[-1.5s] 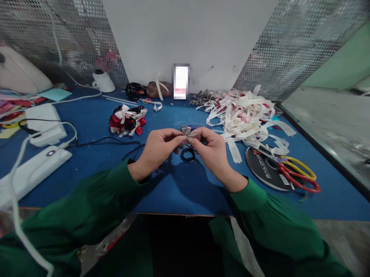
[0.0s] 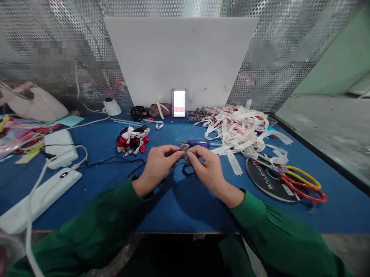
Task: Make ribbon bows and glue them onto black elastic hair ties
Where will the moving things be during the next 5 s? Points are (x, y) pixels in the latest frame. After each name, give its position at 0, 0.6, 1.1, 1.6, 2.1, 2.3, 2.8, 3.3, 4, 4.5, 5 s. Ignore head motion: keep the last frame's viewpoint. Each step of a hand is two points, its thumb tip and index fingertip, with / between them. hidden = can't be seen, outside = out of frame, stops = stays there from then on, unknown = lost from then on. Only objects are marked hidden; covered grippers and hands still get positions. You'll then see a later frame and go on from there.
grey ribbon bow: (185, 151) (184, 149) (184, 152) (185, 156) (186, 156) (186, 158) (186, 157) (184, 159) (188, 159) stops
left hand: (185, 152)/(184, 155) (186, 150)/(183, 153) (187, 152)/(184, 152) (188, 156)/(185, 158) (186, 155)/(184, 145) (186, 157)/(183, 145) (185, 152)/(183, 153) (184, 151)/(182, 155) (194, 158)/(188, 160) (191, 154)/(187, 156) (189, 154)/(187, 159)
right hand: (189, 153)/(189, 161) (189, 156)/(191, 164) (188, 157)/(190, 165) (185, 153)/(184, 155) (186, 151)/(190, 155) (185, 153)/(189, 156) (188, 151)/(190, 154) (184, 157)/(187, 159) (187, 153)/(191, 157) (190, 150)/(192, 152) (192, 148)/(194, 153)

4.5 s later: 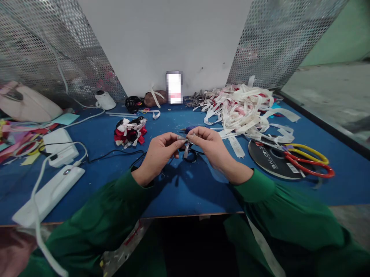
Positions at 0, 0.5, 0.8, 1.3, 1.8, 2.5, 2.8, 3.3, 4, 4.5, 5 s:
grey ribbon bow: (187, 145) (185, 146) (185, 148) (184, 144) (182, 144) (182, 139) (148, 112) hidden hidden hidden hidden
left hand: (188, 140)/(184, 143) (186, 141)/(185, 146) (191, 145)/(188, 148) (185, 140)/(183, 142) (183, 142)/(183, 144) (185, 140)/(182, 143) (144, 113)/(146, 110) (141, 128)/(136, 125) (167, 99)/(164, 89) (146, 31)/(165, 28) (165, 48)/(176, 53)
right hand: (187, 136)/(190, 139) (189, 134)/(192, 139) (187, 138)/(190, 143) (187, 133)/(188, 139) (181, 143)/(189, 145) (185, 135)/(188, 141) (210, 113)/(209, 121) (210, 117)/(211, 121) (201, 122)/(201, 126) (134, 157)/(127, 156) (147, 186)/(157, 180)

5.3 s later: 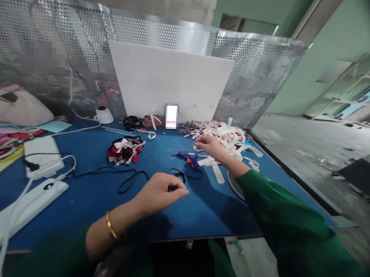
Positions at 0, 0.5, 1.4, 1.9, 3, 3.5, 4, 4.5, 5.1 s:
white ribbon bow: hidden hidden (185, 157) (184, 173) (181, 166) (183, 169) (183, 175) (181, 175) (187, 170)
left hand: (187, 190)/(186, 197) (169, 170)/(169, 173) (177, 157)/(176, 155) (187, 173)/(184, 176) (181, 167)/(179, 164) (183, 171)/(182, 170) (185, 172)/(185, 173) (181, 171)/(181, 173) (186, 173)/(187, 175)
right hand: (195, 144)/(195, 145) (194, 130)/(193, 132) (185, 154)/(185, 154) (183, 168)/(183, 170) (184, 169)/(186, 165) (186, 167)/(188, 168) (183, 171)/(186, 173) (183, 172)/(183, 174) (189, 165)/(191, 168)

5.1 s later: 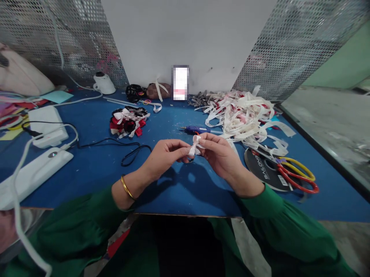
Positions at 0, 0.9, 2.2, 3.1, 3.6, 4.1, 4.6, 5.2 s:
white ribbon bow: (195, 146) (187, 141) (192, 161) (189, 173) stops
black elastic hair tie: (186, 156) (186, 156) hidden (187, 140) (178, 135) (177, 132) (172, 127) (171, 127)
blue hot glue gun: (197, 130) (197, 130) (197, 130) (201, 135) (211, 120) (211, 127) (202, 142) (201, 143)
left hand: (194, 150)/(195, 152) (186, 147)/(184, 150) (184, 153)/(186, 154) (184, 139)/(185, 141) (183, 137)/(183, 136) (182, 136)/(182, 132) (177, 132)/(177, 124) (176, 133)/(177, 124)
right hand: (198, 140)/(200, 143) (186, 150)/(191, 152) (190, 162)/(192, 163) (203, 140)/(207, 144) (209, 130)/(212, 127) (205, 134)/(202, 135) (193, 151)/(195, 149) (192, 153)/(195, 152)

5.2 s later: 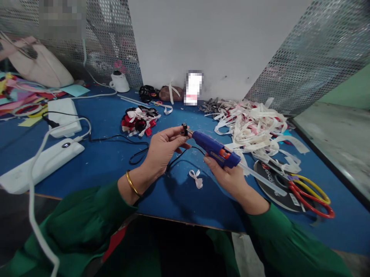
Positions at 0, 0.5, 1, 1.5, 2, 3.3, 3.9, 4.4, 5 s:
blue hot glue gun: (215, 150) (215, 150) (214, 150) (214, 151) (213, 151) (218, 149) (216, 149) (211, 153) (208, 155)
right hand: (203, 159)/(206, 158) (203, 158)/(207, 159) (203, 159)/(207, 159) (203, 159)/(208, 160) (201, 159)/(208, 161) (207, 152)/(207, 159) (204, 157)/(207, 157) (200, 160)/(207, 159) (200, 160)/(205, 157)

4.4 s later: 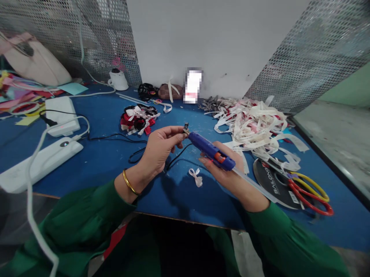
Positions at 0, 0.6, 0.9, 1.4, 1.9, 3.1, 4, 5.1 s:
blue hot glue gun: (211, 152) (208, 153) (207, 154) (206, 153) (214, 150) (215, 141) (214, 142) (223, 140)
left hand: (189, 135)/(187, 131) (187, 135)/(188, 128) (187, 133)/(186, 126) (185, 132)/(184, 125) (184, 130)/(182, 125) (187, 135)/(185, 127) (185, 135)/(184, 126) (188, 137)/(187, 130)
right hand: (199, 158)/(207, 157) (200, 158)/(205, 155) (200, 158)/(204, 155) (199, 158)/(206, 156) (201, 156)/(207, 155) (213, 141)/(208, 153) (215, 139)/(205, 150) (215, 142)/(209, 147)

